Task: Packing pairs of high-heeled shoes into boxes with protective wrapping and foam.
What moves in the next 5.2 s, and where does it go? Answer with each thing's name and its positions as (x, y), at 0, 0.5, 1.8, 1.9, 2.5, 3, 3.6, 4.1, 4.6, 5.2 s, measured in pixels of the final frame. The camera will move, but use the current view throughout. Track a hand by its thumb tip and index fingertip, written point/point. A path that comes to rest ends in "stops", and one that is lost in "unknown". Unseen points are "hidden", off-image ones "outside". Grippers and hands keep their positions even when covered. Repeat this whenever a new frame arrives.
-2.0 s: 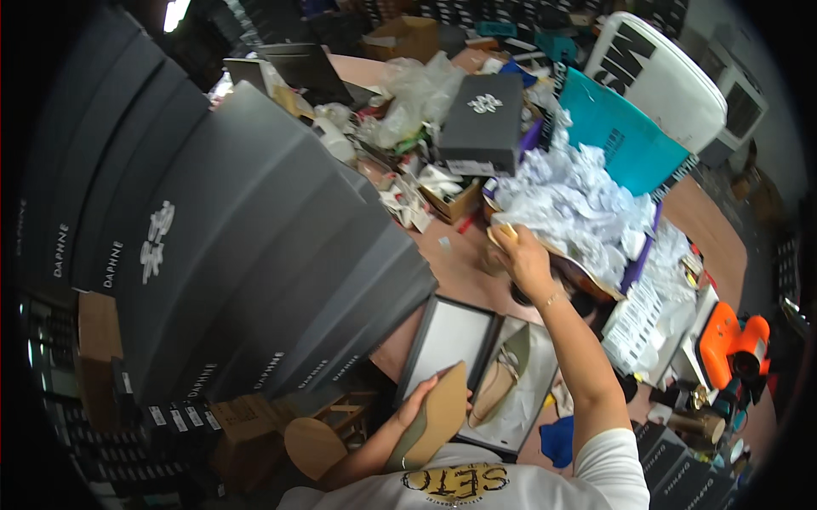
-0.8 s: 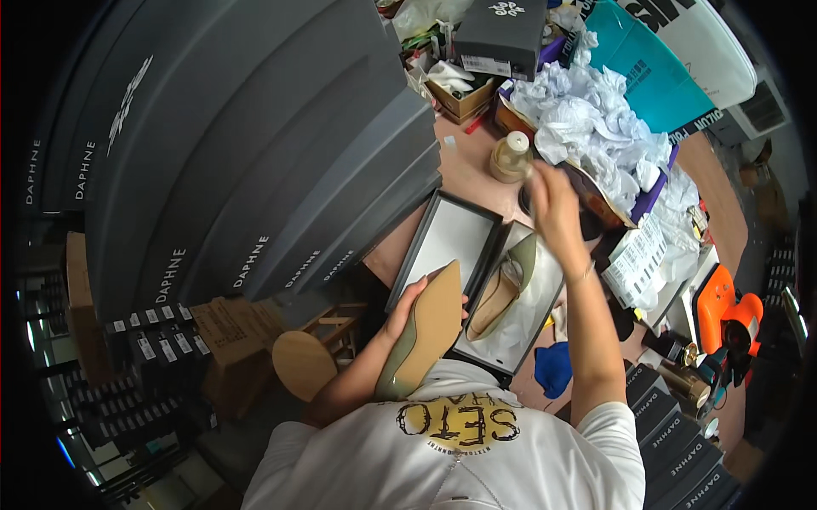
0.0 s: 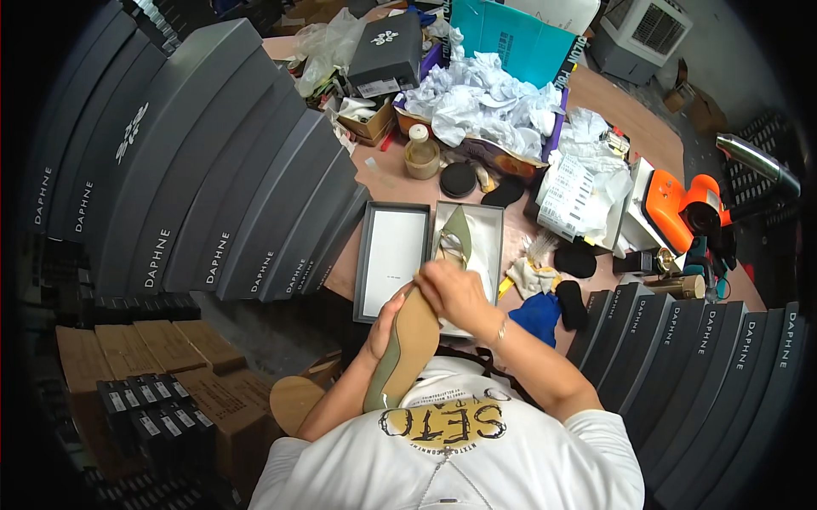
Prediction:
green high-heeled shoe: (406, 344) (402, 244) (393, 239) (393, 239) (393, 239) (393, 239) (394, 235) (388, 215) (414, 264) (411, 263)
green high-heeled shoe: (453, 242) (453, 242) (421, 342) (421, 338) (400, 332) (414, 340) (484, 268) (440, 169) (464, 264) (460, 264)
small yellow wiping cloth: (454, 276) (487, 274) hidden hidden hidden hidden (536, 251) stops
left hand: (395, 292)/(424, 277) (424, 239)/(412, 220) (419, 333)/(430, 318) (418, 302)/(431, 284) (390, 289)/(414, 270) (407, 300)/(428, 280) (433, 247)/(418, 217) (387, 250)/(385, 238) (409, 294)/(421, 278) (407, 290)/(419, 275)
right hand: (418, 303)/(420, 301) (485, 264)/(483, 271) (445, 221)/(443, 220) (442, 228)/(441, 226) (420, 301)/(425, 296) (440, 271)/(444, 264) (481, 313)/(463, 297) (470, 231)/(430, 210) (479, 276)/(451, 280) (476, 273)/(449, 279)

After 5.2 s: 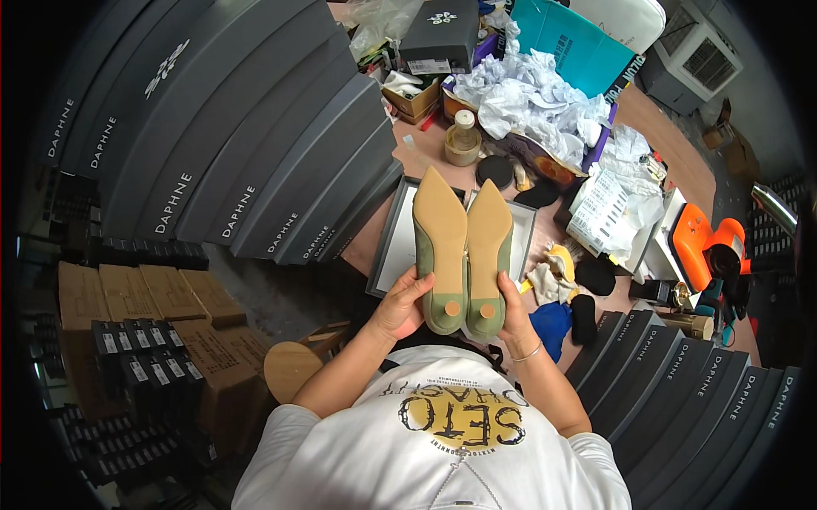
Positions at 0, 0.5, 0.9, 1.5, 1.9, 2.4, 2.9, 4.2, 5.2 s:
green high-heeled shoe: (440, 249) (441, 247) (415, 220) stops
green high-heeled shoe: (488, 259) (488, 253) (552, 261) (530, 313) (535, 305) (533, 302) (473, 322) (505, 345) (543, 333)
white protective shoe bag: (493, 256) (493, 256) (493, 256) (528, 290) (487, 301) (484, 303) (444, 268) (506, 349) (542, 334)
white protective shoe bag: hidden hidden hidden hidden (506, 256) (506, 256) (506, 256) (506, 256) (471, 332)
left hand: (430, 276)/(444, 262) (434, 268)/(448, 253) (421, 247)/(418, 225) (480, 278)/(480, 271) (443, 292)/(447, 262) (448, 261)/(455, 252) (446, 231)/(455, 220) (464, 426)/(484, 429) (459, 249)/(461, 245)
right hand: (501, 270)/(472, 271) (501, 266)/(475, 267) (550, 291)/(539, 271) (529, 299)/(540, 284) (470, 294)/(466, 286) (509, 350)/(529, 326) (465, 386)/(473, 356) (511, 349)/(520, 322) (491, 312)/(497, 293)

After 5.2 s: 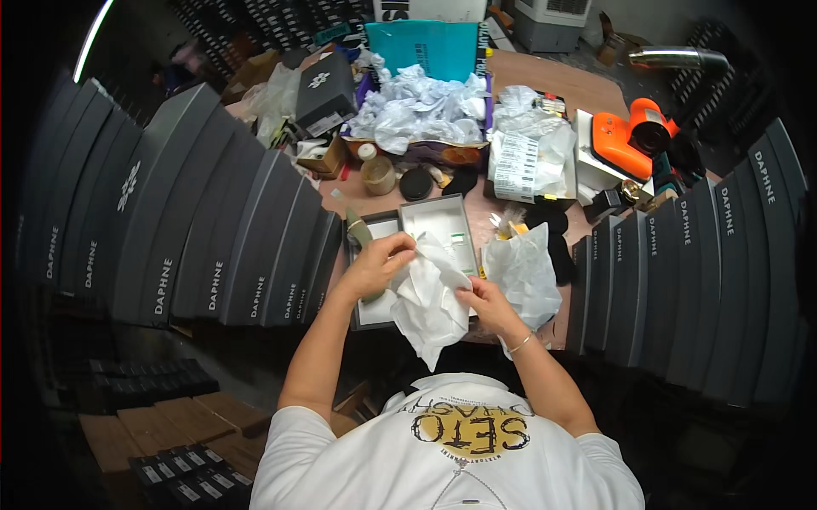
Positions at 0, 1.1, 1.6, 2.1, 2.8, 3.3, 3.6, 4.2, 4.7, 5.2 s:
green high-heeled shoe: (360, 237) (360, 237) (360, 237) (366, 248) (341, 355) (412, 332) (447, 322) (501, 275) (476, 257) (353, 198)
white protective shoe bag: (428, 300) (298, 385) (107, 418) (315, 383) (267, 352) (307, 359) (360, 344) (483, 276) (448, 265) (349, 197)
left hand: (403, 253)/(404, 250) (317, 367)/(317, 354) (115, 373)/(111, 369) (317, 375)/(315, 384) (314, 350)/(313, 346) (359, 336)/(355, 324) (399, 316)/(396, 300) (472, 347)/(488, 335) (425, 347)/(432, 316) (368, 245)/(349, 220)
right hand: (460, 294)/(460, 278) (361, 356)/(362, 350) (370, 331)/(372, 321) (385, 310)/(367, 277) (381, 341)/(365, 345) (470, 320)/(434, 324) (504, 311)/(464, 314) (518, 282)/(501, 263) (446, 281)/(458, 260) (453, 332)/(476, 306)

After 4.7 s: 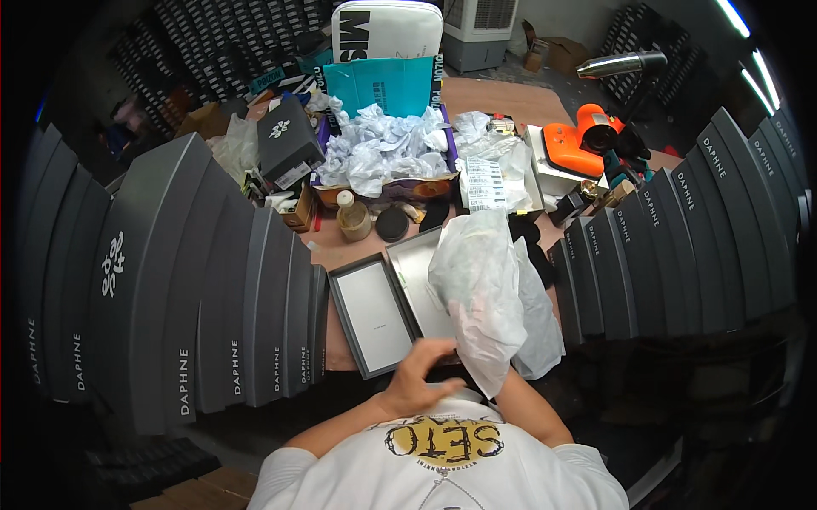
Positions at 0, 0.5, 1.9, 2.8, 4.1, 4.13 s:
green high-heeled shoe: (479, 280) (346, 248) (427, 302) (415, 308) hidden hidden
green high-heeled shoe: (517, 305) (517, 305) (517, 305) (517, 305) (431, 287) (427, 288)
white protective shoe bag: (539, 319) (539, 319) (539, 319) (514, 309) (429, 290) (426, 292)
white protective shoe bag: (477, 293) (366, 254) (442, 296) (421, 304) hidden hidden
left hand: (456, 374)/(454, 344) (372, 291)/(344, 270) (420, 268)/(426, 259) (446, 324)/(440, 308) (412, 313)/(411, 302) (401, 320)/(399, 309)
right hand: (453, 309)/(459, 287) (471, 353)/(483, 324) (426, 339)/(429, 316) (557, 348)/(558, 342) (442, 304)/(446, 275) (442, 306)/(446, 277)

